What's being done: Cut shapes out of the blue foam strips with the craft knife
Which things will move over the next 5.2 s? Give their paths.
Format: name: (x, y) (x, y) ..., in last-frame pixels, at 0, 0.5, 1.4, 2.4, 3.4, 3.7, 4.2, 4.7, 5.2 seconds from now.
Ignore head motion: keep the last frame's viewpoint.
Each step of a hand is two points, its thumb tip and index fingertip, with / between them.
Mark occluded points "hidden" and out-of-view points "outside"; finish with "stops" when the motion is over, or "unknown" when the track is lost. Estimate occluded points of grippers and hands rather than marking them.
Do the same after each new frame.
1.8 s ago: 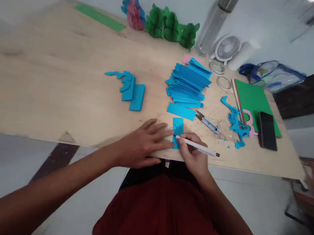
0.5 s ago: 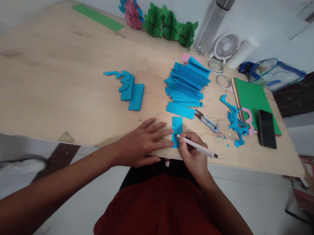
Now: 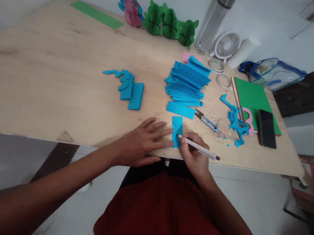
white pen: (199, 148) (199, 149) (200, 152) (199, 153) (196, 155) (206, 149) (198, 149) stops
right hand: (184, 139)/(182, 139) (184, 140)/(182, 140) (185, 142)/(182, 143) (185, 142)/(182, 145) (182, 144)/(179, 146) (186, 143)/(186, 143) (181, 143)/(179, 144) stops

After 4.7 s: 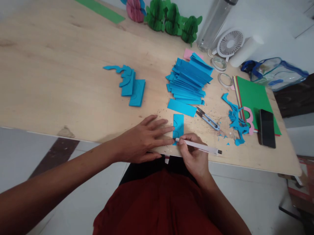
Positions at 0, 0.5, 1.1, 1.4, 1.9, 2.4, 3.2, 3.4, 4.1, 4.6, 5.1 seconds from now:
white pen: (198, 146) (199, 146) (203, 145) (201, 145) (199, 143) (200, 144) (203, 144) stops
right hand: (181, 140)/(179, 142) (182, 141)/(180, 141) (185, 139)/(184, 141) (183, 140)/(181, 141) (182, 140)/(179, 142) (182, 140)/(181, 142) (185, 140)/(184, 140) (184, 140)/(183, 140) (184, 139)/(183, 140) (186, 138)/(185, 140) (186, 137)/(185, 138)

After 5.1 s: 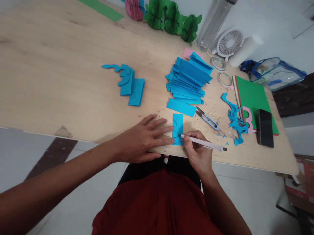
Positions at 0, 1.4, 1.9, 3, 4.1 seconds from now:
white pen: (204, 143) (206, 147) (179, 153) (223, 164) (204, 142)
right hand: (185, 137)/(184, 138) (188, 137)/(185, 134) (182, 138)/(174, 134) (202, 145)/(203, 143) (181, 139)/(182, 141)

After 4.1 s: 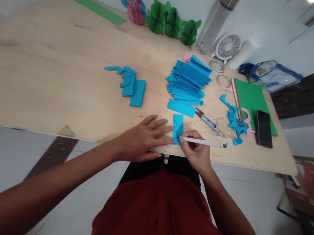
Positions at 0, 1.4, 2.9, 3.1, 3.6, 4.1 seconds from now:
white pen: (203, 142) (203, 144) (205, 150) (198, 151) (197, 148) (201, 150)
blue wavy cut-out template: (177, 129) (177, 129) (178, 130) (179, 131) (180, 133) (182, 136)
blue rectangular strip: (179, 129) (178, 129) (180, 130) (180, 131) (179, 133) (180, 136)
left hand: (161, 156)/(174, 144) (161, 156)/(174, 144) (162, 155)/(174, 144) (163, 153)/(174, 140) (174, 142)/(173, 143) (172, 145)/(173, 146)
right hand: (181, 139)/(182, 140) (183, 139)/(183, 139) (191, 136)/(187, 131) (188, 137)/(183, 131) (188, 138)/(183, 131) (194, 138)/(188, 130)

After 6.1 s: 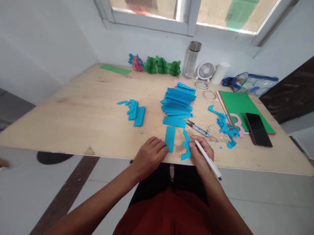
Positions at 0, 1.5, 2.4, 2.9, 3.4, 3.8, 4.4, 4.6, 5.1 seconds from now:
white pen: (207, 159) (205, 160) (207, 160) (203, 159) (199, 157) (198, 154) (185, 136) (179, 137) (178, 138)
blue wavy cut-out template: (187, 145) (185, 146) (186, 145) (183, 145) (179, 144) (180, 141) (173, 132) stops
blue rectangular strip: (170, 139) (134, 112) stops
blue rectangular strip: (175, 122) (175, 122) (169, 138) (171, 145) (174, 144) (173, 142) (171, 133) stops
left hand: (167, 151)/(169, 152) (158, 127)/(165, 120) (160, 128)/(167, 134) (165, 149)/(167, 140) (168, 150)/(174, 140) (170, 155)/(175, 142) (166, 144)/(170, 133) stops
right hand: (190, 144)/(190, 139) (188, 144)/(188, 140) (189, 145)/(190, 140) (186, 144)/(187, 140) (183, 142)/(182, 139) (183, 140)/(183, 137) (176, 127)/(174, 124) (175, 128)/(172, 124) (175, 127)/(170, 125)

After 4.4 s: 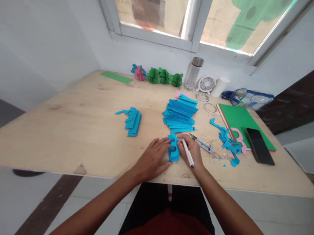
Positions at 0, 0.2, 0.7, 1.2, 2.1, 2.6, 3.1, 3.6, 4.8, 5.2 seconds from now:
white pen: (188, 153) (182, 154) (180, 154) (179, 156) stops
left hand: (169, 162)/(172, 148) (168, 161)/(172, 147) (168, 159)/(172, 146) (169, 159)/(173, 146) (170, 160)/(173, 145) (168, 153)/(172, 143) (168, 154)/(172, 143) (166, 151)/(171, 142) stops
right hand: (179, 143)/(176, 138) (177, 143)/(174, 139) (177, 142)/(172, 140) (176, 143)/(171, 141) stops

